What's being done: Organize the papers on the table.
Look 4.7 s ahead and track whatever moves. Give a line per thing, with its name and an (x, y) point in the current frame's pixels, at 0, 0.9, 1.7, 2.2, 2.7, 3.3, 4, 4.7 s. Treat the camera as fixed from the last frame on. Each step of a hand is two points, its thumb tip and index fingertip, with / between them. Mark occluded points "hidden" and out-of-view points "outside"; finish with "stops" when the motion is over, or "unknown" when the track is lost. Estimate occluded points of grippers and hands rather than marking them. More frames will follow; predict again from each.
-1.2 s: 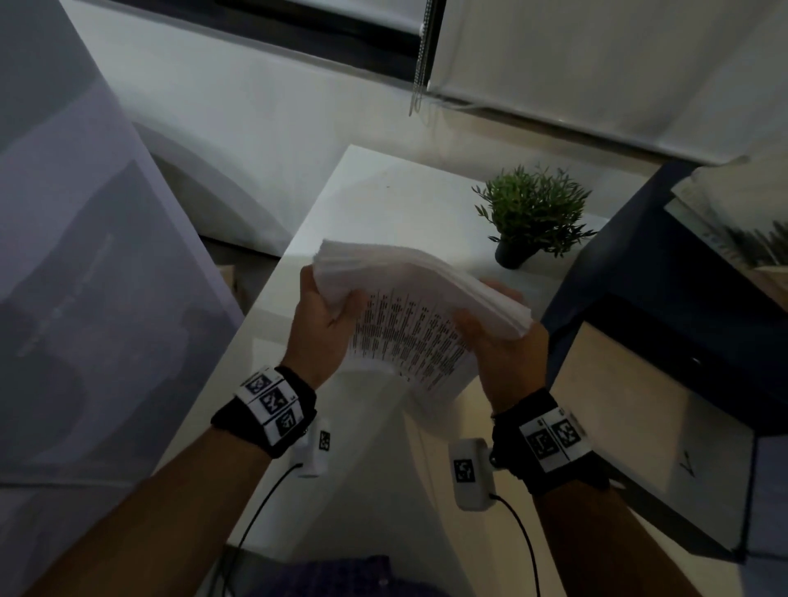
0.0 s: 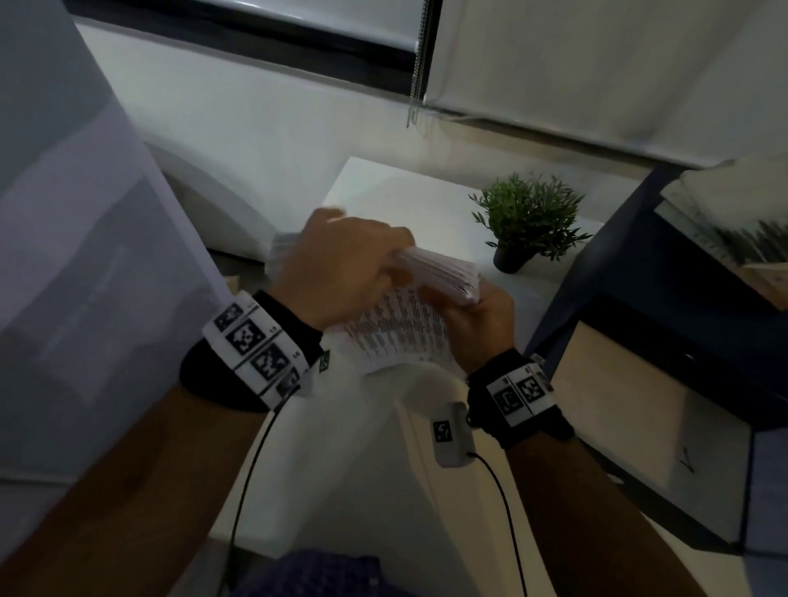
stack of printed papers: (400, 302) (369, 320) (369, 352) (376, 321) (373, 354) (373, 357) (370, 350) (385, 316)
left hand: (414, 278)/(413, 251) (292, 310)/(272, 296) (323, 336)/(320, 319) (298, 302)/(307, 303) (316, 330)/(316, 322) (338, 352)/(330, 330) (367, 315)/(361, 302) (343, 304)/(318, 278)
right hand: (425, 288)/(430, 278) (439, 324)/(461, 310) (428, 339)/(420, 318) (444, 318)/(436, 313) (436, 338)/(434, 329) (418, 359)/(427, 296) (443, 339)/(508, 291) (423, 312)/(448, 285)

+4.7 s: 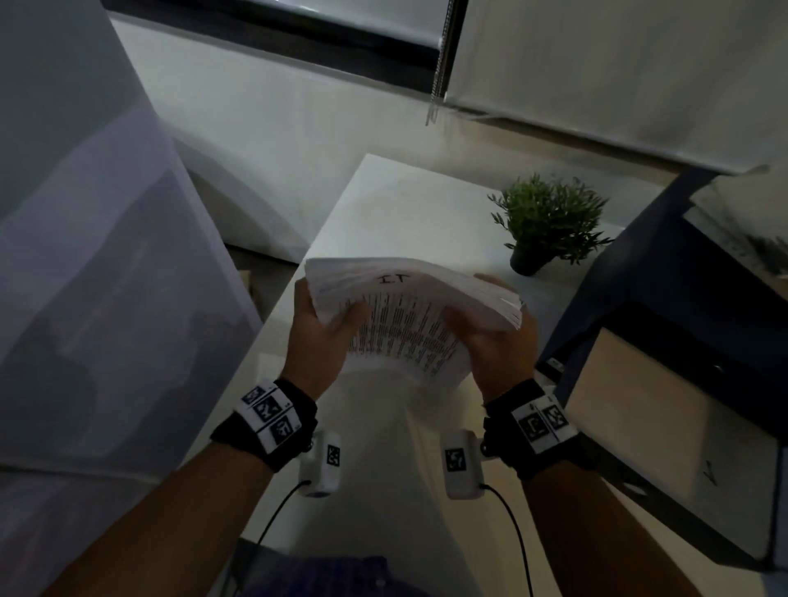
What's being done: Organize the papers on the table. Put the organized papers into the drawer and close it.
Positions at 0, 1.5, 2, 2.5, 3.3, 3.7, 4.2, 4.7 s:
stack of printed papers: (406, 316) (407, 306) (385, 394) (383, 403) (570, 457) (671, 482) (689, 424) (672, 417)
left hand: (365, 303)/(340, 276) (349, 287)/(350, 268) (342, 339)/(342, 359) (335, 370)/(332, 369) (518, 399)/(526, 402) (601, 421)/(587, 431) (614, 394)/(608, 392) (602, 389)/(594, 348)
right hand: (446, 314)/(472, 287) (433, 331)/(447, 316) (426, 383)/(448, 369) (430, 384)/(441, 390) (662, 500)/(652, 486) (766, 563)/(729, 557) (746, 483)/(745, 502) (712, 459)/(727, 479)

